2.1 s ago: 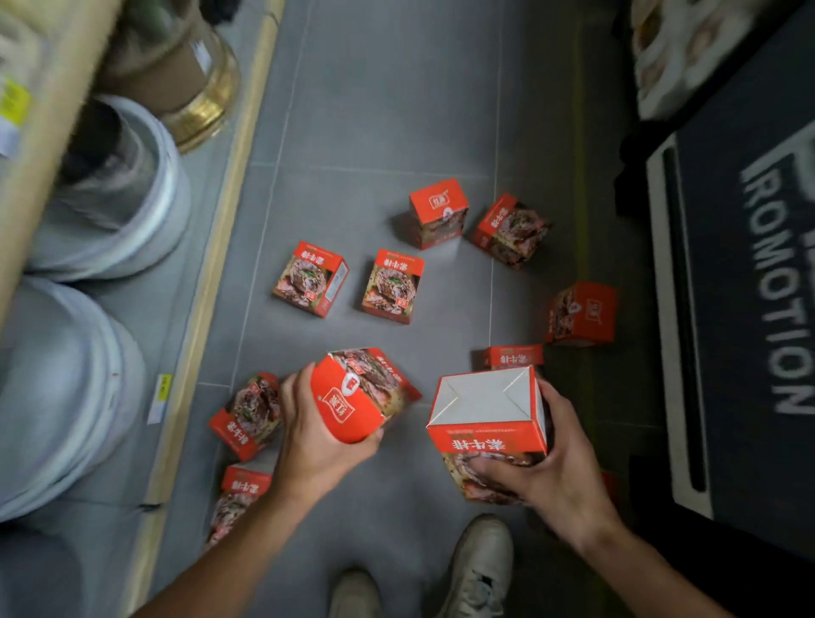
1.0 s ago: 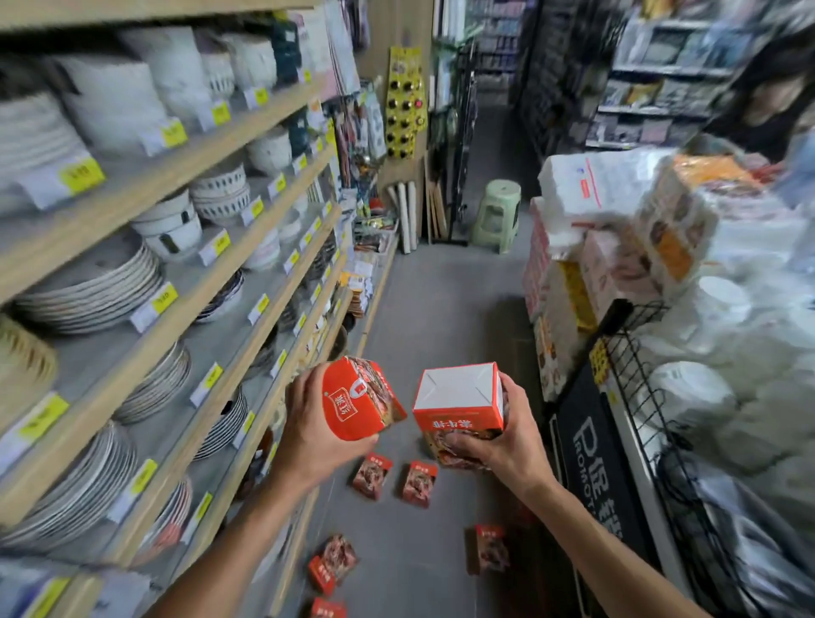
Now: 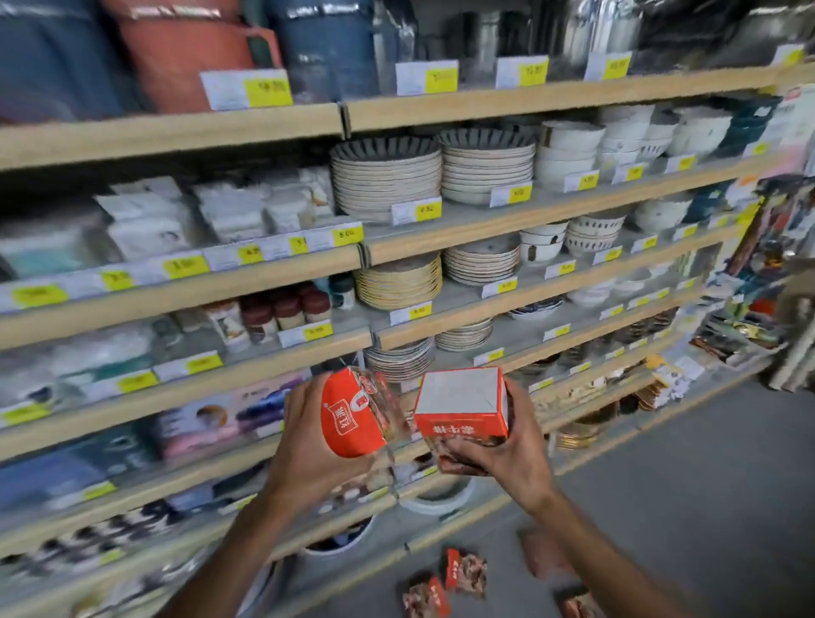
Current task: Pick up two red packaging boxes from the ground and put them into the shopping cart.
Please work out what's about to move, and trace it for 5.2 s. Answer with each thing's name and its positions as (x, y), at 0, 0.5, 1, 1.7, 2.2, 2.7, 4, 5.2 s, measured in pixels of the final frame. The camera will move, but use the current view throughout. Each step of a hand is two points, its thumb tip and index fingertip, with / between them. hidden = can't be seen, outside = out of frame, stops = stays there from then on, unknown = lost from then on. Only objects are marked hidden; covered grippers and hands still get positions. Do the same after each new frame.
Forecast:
red packaging box: (360, 412) outside outside outside outside outside outside outside
red packaging box: (461, 415) (188, 462) outside outside outside outside outside outside
left hand: (370, 462)/(329, 376) (44, 574)/outside outside unknown
right hand: (440, 449)/(479, 380) (135, 515)/(196, 401) outside outside outside outside outside outside

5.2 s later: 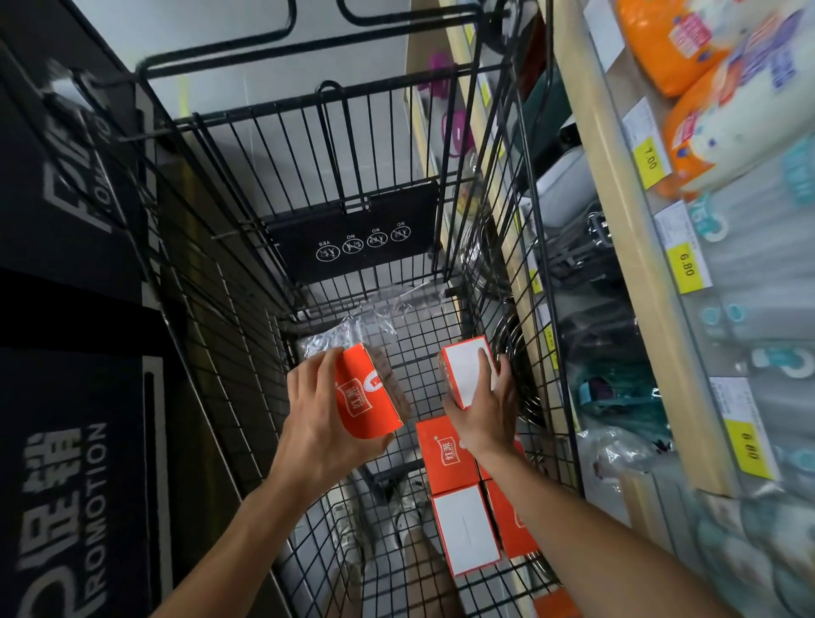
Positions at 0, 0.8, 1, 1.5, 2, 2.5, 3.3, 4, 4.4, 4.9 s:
red packaging box: (365, 392) (438, 377) (442, 378) (429, 385) (429, 385) (429, 385) hidden hidden hidden hidden
left hand: (395, 440)/(344, 346) (454, 418)/(422, 337) (458, 418)/(424, 339) (437, 378)/(426, 303) (370, 408)/(402, 182) unknown
right hand: (446, 398)/(482, 350) (480, 368)/(506, 319) (482, 374)/(503, 322) (485, 373)/(501, 304) (625, 399)/(641, 235) unknown

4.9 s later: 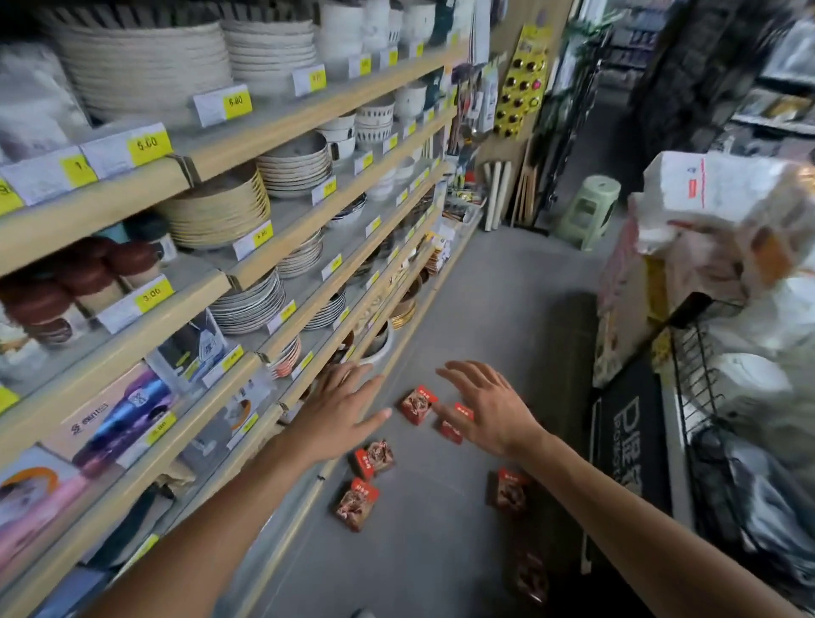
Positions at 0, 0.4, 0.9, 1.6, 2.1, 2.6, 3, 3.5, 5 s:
red packaging box: (357, 503) (357, 503) (357, 503) (357, 503) (360, 504) (354, 513) (352, 515) (349, 469) (178, 435)
red packaging box: (374, 459) (374, 459) (374, 459) (374, 459) (374, 459) (371, 460) (369, 463) (386, 431) (258, 334)
left hand: (388, 408)/(381, 372) (389, 387)/(379, 358) (387, 428)/(370, 416) (377, 507)/(351, 499) (372, 519)/(348, 501) (364, 524)/(334, 505) (361, 527)/(331, 507) (362, 484)/(328, 457) (254, 439)/(100, 439)
right hand: (435, 402)/(437, 367) (427, 381)/(426, 355) (418, 394)/(415, 379) (393, 461)/(393, 446) (387, 472)/(384, 454) (372, 478)/(358, 449) (377, 476)/(362, 448) (396, 446)/(387, 405) (295, 370)/(252, 284)

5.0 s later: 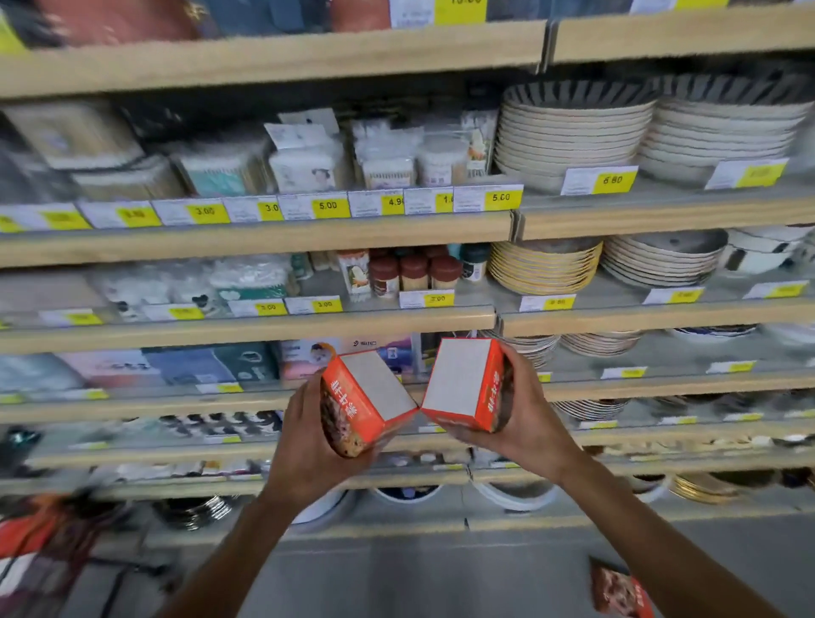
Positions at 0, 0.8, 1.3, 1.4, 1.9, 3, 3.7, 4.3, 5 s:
red packaging box: (364, 401) outside outside outside outside outside outside outside outside
red packaging box: (467, 384) (54, 508) outside outside outside outside outside outside outside
left hand: (386, 454)/(331, 367) outside outside outside outside outside outside outside outside
right hand: (456, 439)/(493, 343) (66, 576)/(87, 425) outside outside outside outside outside outside outside

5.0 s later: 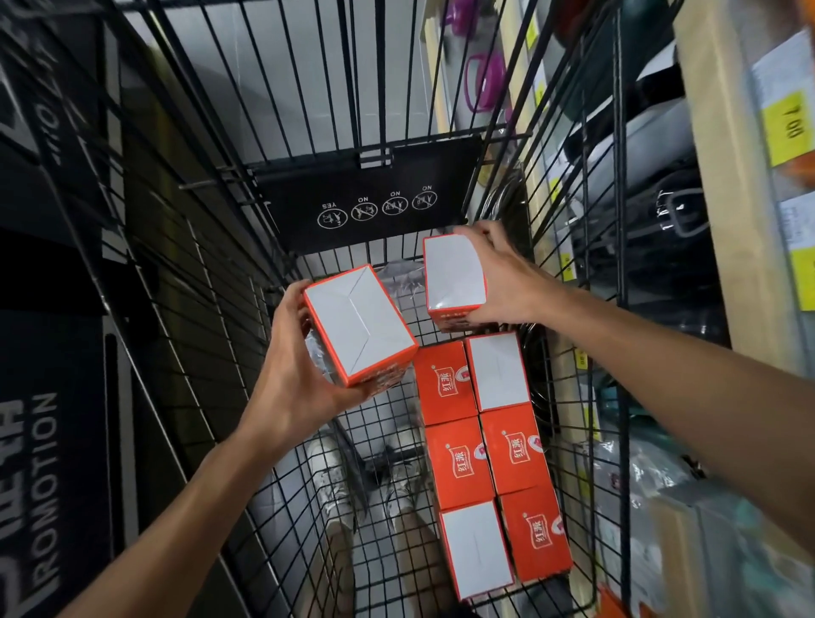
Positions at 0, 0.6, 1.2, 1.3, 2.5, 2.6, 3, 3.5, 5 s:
red packaging box: (359, 327) (351, 322) (388, 288) (399, 287) (438, 313) (438, 313) (438, 313) (438, 313) hidden
red packaging box: (455, 276) (479, 300) (487, 301) (487, 301) (487, 301) (487, 301) (487, 301) (487, 301) hidden
left hand: (381, 395)/(322, 285) (378, 387)/(316, 279) (401, 347)/(355, 248) (406, 346)/(368, 247) (387, 272)/(390, 161) (381, 238)/(398, 81) unknown
right hand: (461, 327)/(456, 231) (517, 303)/(485, 247) (487, 317)/(481, 227) (492, 318)/(487, 224) (522, 262)/(529, 126) (554, 258)/(572, 88) unknown

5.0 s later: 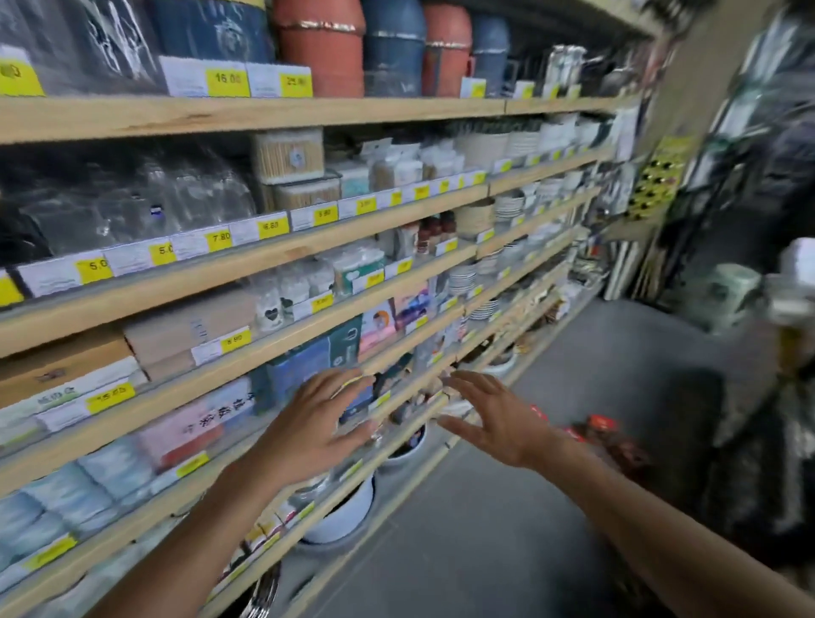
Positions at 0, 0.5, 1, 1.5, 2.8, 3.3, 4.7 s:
red packaging box: hidden (635, 588) (635, 588) (635, 588) (635, 588) (635, 588) (643, 558)
left hand: (373, 420)/(373, 376) (550, 394)/(553, 355) (667, 384)/(663, 356) (688, 376)/(700, 354) (699, 408)/(713, 407) (654, 461)/(661, 464) (609, 504)/(601, 499)
right hand: (442, 416)/(443, 381) (610, 407)/(618, 365) (715, 404)/(724, 368) (742, 406)/(763, 381) (736, 462)/(766, 471) (672, 519)/(700, 540) (626, 536)/(672, 570)

